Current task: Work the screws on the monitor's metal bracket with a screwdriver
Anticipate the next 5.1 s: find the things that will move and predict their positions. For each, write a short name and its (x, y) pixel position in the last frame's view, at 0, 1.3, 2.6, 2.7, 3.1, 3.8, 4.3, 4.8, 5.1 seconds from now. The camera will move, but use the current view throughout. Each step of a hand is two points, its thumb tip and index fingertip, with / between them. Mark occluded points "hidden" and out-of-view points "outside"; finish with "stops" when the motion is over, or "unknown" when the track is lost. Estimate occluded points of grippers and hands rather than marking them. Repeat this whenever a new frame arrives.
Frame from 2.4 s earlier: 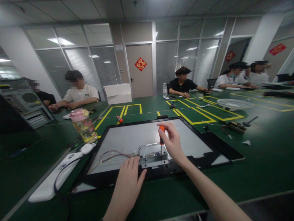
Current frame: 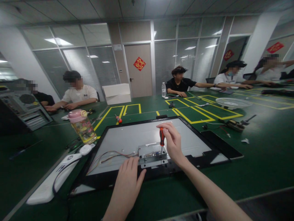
right hand: (164, 128)/(157, 129) (159, 129)/(153, 129) (156, 131)/(158, 128) (157, 131)/(159, 128) (164, 127)/(158, 128) (163, 127)/(159, 125) (159, 128)/(156, 128) (162, 126)/(157, 127) (161, 125)/(156, 126)

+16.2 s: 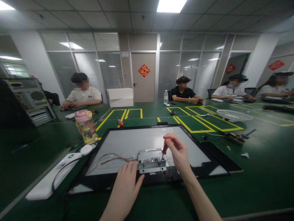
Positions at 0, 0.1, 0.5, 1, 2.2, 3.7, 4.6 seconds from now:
right hand: (167, 139)/(164, 139) (168, 138)/(163, 136) (165, 139)/(163, 136) (164, 139)/(163, 135) (166, 139)/(164, 133) (168, 138)/(164, 137) (171, 137)/(166, 135)

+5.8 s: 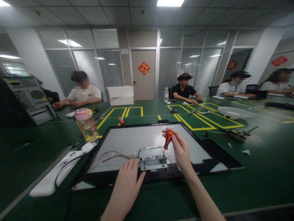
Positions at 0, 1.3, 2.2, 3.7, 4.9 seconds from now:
orange and black screwdriver: (167, 144) (156, 147) (155, 149) (149, 147) (152, 146)
right hand: (172, 134)/(166, 130) (159, 143)/(159, 134) (159, 144)/(159, 134) (154, 136)/(148, 132) (157, 135)/(152, 132)

